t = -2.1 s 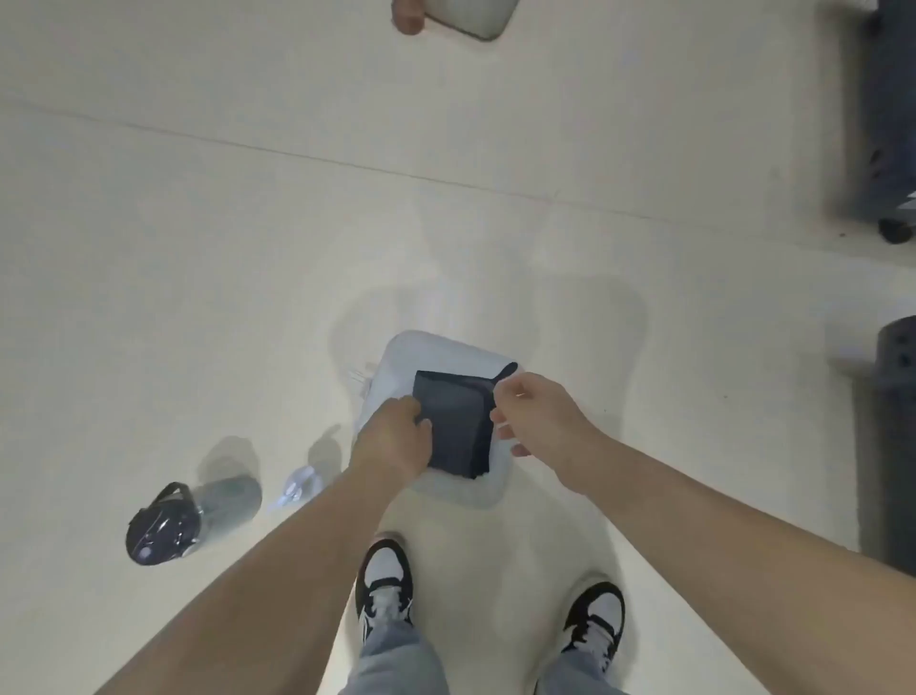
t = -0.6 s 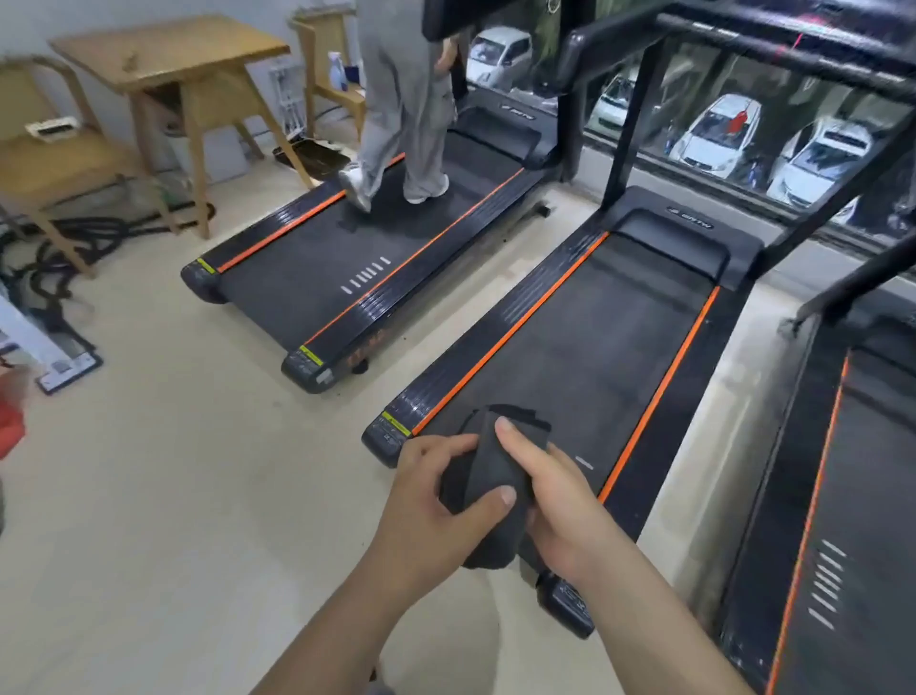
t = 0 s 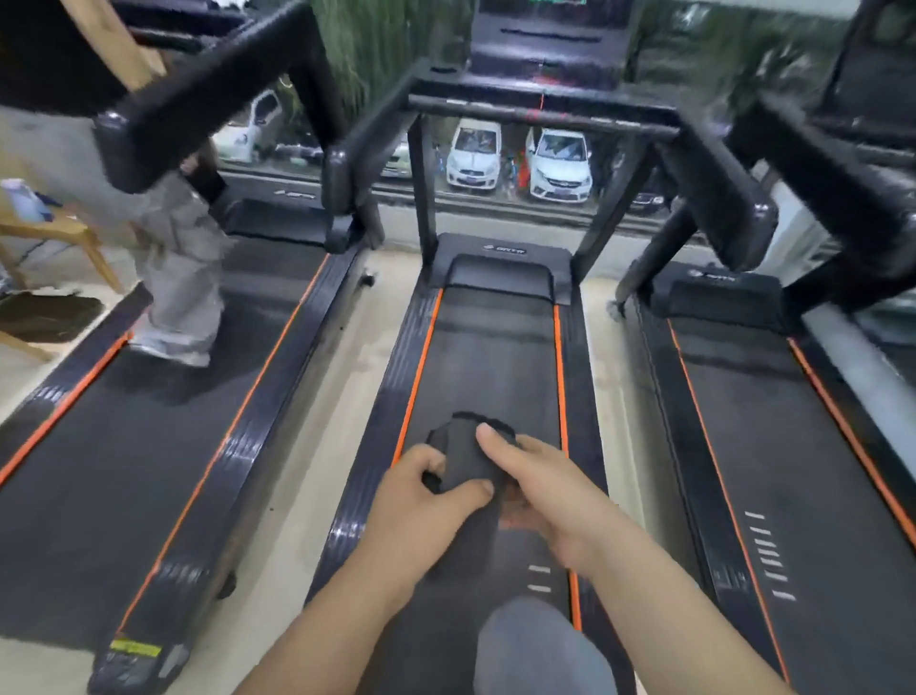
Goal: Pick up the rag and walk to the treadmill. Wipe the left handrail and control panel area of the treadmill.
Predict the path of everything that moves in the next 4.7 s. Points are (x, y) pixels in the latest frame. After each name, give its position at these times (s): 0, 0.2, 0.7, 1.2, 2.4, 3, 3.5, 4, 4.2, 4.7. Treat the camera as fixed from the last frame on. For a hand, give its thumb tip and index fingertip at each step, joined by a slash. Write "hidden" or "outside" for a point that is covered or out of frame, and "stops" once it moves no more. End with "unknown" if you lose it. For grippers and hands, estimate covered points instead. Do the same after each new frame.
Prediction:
dark gray rag: (469, 487) (505, 385) (554, 130) (501, 44) (447, 65) (446, 61) (453, 62) (456, 60) (461, 66) (460, 71)
left hand: (492, 488)/(458, 491) (525, 360)/(501, 368) (564, 100)/(554, 109) (515, 25)/(504, 48) (440, 67)/(444, 71) (448, 59)/(447, 69) (448, 56)/(443, 64) (449, 60)/(447, 59) (459, 81)/(456, 66) (456, 88)/(455, 74)
right hand: (480, 428)/(465, 445) (519, 336)/(513, 361) (564, 89)/(566, 128) (513, 18)/(520, 25) (455, 63)/(465, 39) (460, 66)/(465, 45) stops

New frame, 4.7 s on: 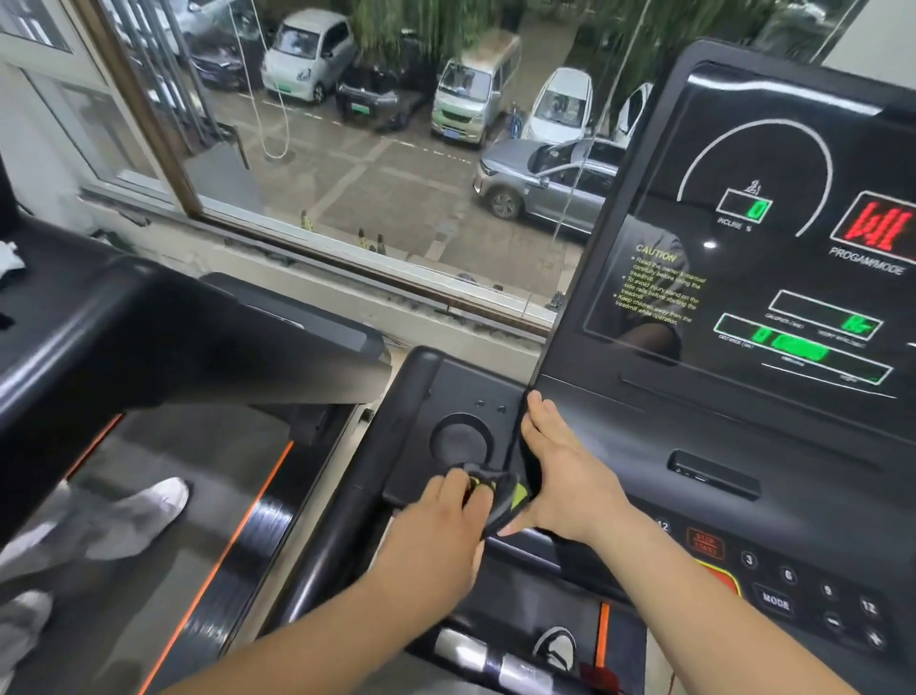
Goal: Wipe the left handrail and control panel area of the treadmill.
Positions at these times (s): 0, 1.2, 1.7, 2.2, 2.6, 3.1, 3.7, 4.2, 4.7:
dark gray rag: (498, 494) (474, 464) (484, 435) (478, 470) (495, 496) (442, 383) (523, 400) (513, 411) (500, 466)
left hand: (475, 568)/(480, 516) (479, 436)/(468, 449) (478, 451)/(474, 444) (433, 492)/(485, 471) (472, 537)/(487, 484) (422, 426)/(427, 382) (509, 422)/(505, 384) (502, 441)/(502, 403) (485, 481)/(484, 441)
right hand: (495, 525)/(527, 398) (495, 524)/(529, 399) (496, 524)/(529, 399) (495, 524)/(529, 399) (494, 524)/(523, 396) (495, 495)/(529, 374) (499, 494)/(532, 388) stops

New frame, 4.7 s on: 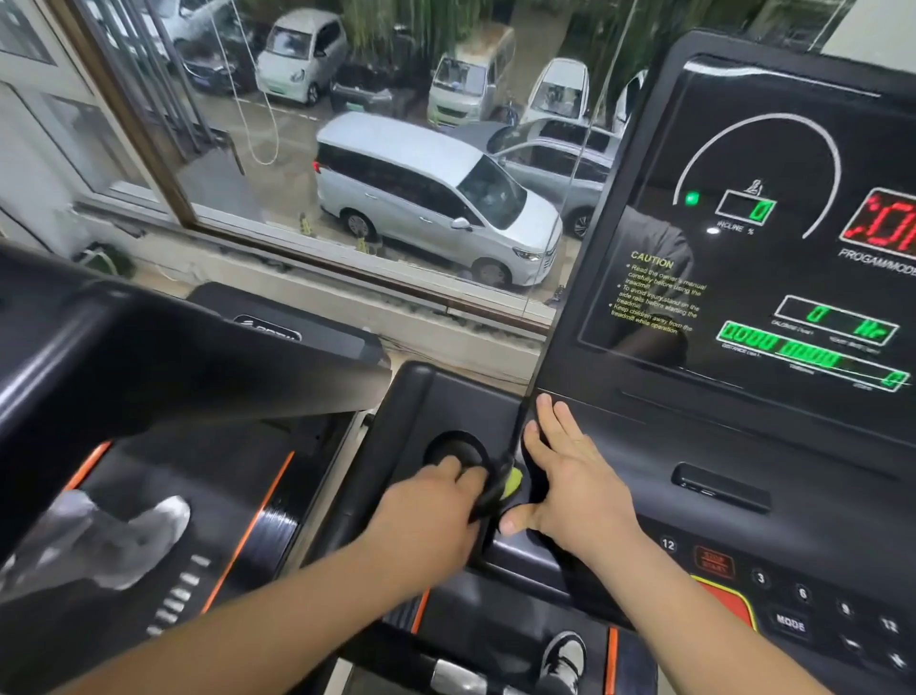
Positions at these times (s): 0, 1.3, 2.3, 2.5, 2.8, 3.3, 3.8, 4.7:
dark gray rag: (495, 487) (468, 448) (364, 421) (396, 463) (398, 387) (330, 540) (329, 621) (296, 620)
left hand: (479, 504)/(478, 461) (470, 492)/(447, 455) (373, 451)/(346, 428) (405, 521)/(365, 464) (401, 416)/(372, 388) (342, 596)/(305, 561) (328, 674)/(304, 624) (309, 680)/(270, 661)
right hand: (495, 518)/(528, 410) (494, 519)/(528, 410) (473, 547)/(468, 421) (475, 543)/(470, 422) (476, 541)/(470, 424) (501, 565)/(505, 511) (505, 562)/(513, 521) (348, 684)/(353, 602)

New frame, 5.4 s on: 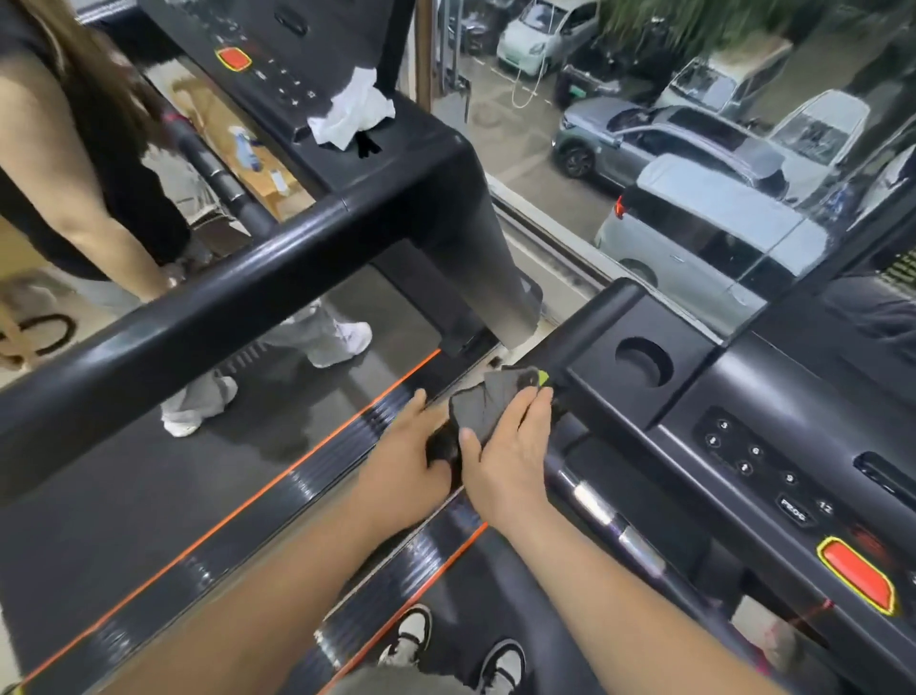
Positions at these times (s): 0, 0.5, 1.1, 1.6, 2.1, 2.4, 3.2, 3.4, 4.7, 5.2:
dark gray rag: (491, 400) (473, 406) (465, 387) (494, 375) (355, 489) (413, 425) (337, 514) (222, 570) (171, 671) (191, 647)
left hand: (429, 462)/(454, 413) (395, 480)/(409, 439) (365, 478)/(385, 442) (370, 493)/(393, 455) (308, 506)/(335, 463) (230, 555)/(263, 513) (198, 585)/(235, 546) (168, 608)/(200, 564) outside/(69, 684) outside/(192, 611)
right hand: (474, 423)/(535, 391) (474, 439)/(492, 406) (464, 410)/(483, 387) (501, 390)/(520, 365) (358, 519)/(375, 484) (417, 434)/(441, 416) (332, 492)/(357, 486) (181, 647)/(216, 626) outside (274, 622)/(232, 583)

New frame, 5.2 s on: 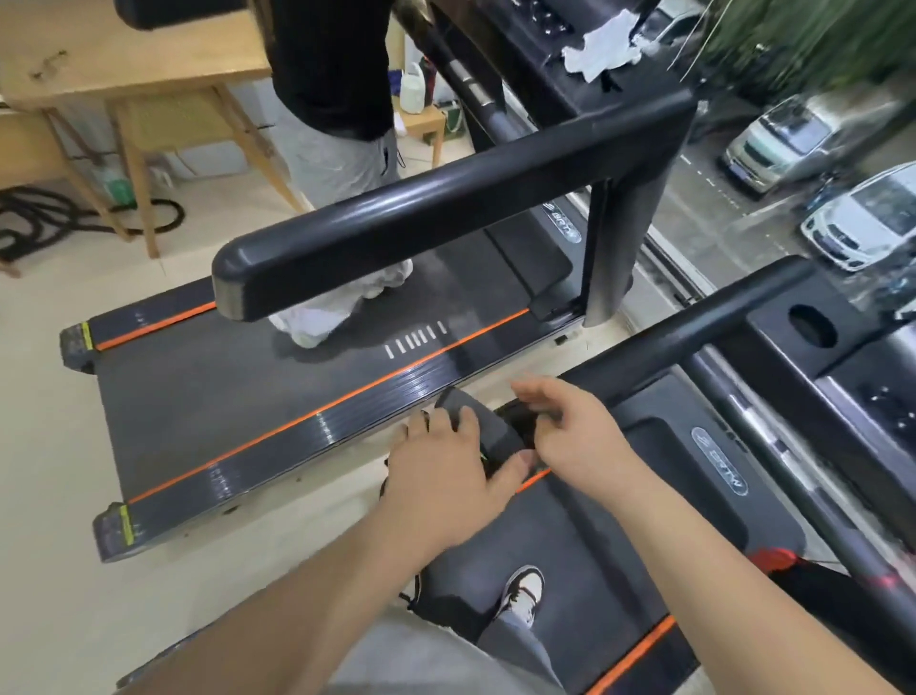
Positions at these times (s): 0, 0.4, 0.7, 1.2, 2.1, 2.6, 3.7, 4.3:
dark gray rag: (484, 427) (468, 434) (429, 450) (412, 465) (439, 425) (477, 423) (671, 336) (744, 297)
left hand: (525, 454)/(461, 412) (501, 460)/(466, 417) (448, 445)/(437, 438) (436, 486)/(415, 446) (464, 423)/(455, 434) (504, 452)/(487, 392) (685, 363)/(669, 315) (759, 321)/(752, 277)
right hand: (551, 424)/(514, 391) (522, 462)/(505, 389) (497, 470)/(492, 398) (498, 470)/(494, 400) (497, 467)/(494, 398) (636, 398)/(617, 383) (719, 391)/(747, 389) (716, 384)/(722, 383)

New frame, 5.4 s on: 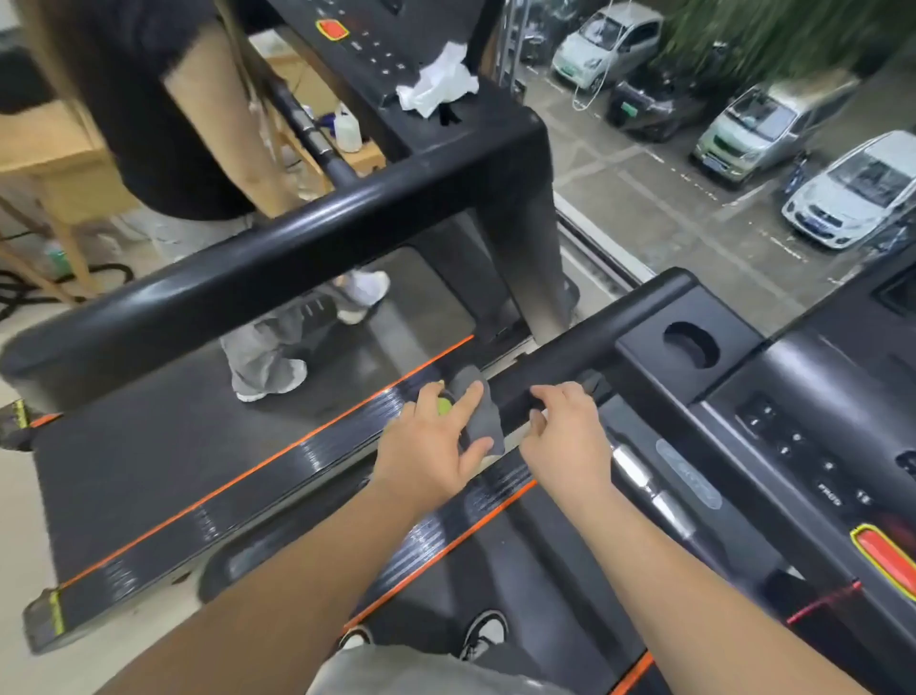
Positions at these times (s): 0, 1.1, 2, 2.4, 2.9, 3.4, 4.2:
dark gray rag: (477, 410) (367, 501) (478, 391) (260, 537) (357, 480) (236, 560) (277, 532)
left hand: (484, 443)/(472, 391) (374, 508)/(356, 506) (295, 476)/(302, 444) (175, 508)/(182, 474) (131, 568)/(136, 524) (93, 589)/(98, 541) (223, 501)/(240, 487)
right hand: (539, 417)/(534, 394) (380, 464)/(391, 482) (441, 392)/(486, 380) (224, 573)/(261, 500) (288, 469)/(336, 462) (222, 623)/(197, 585) (271, 523)/(281, 521)

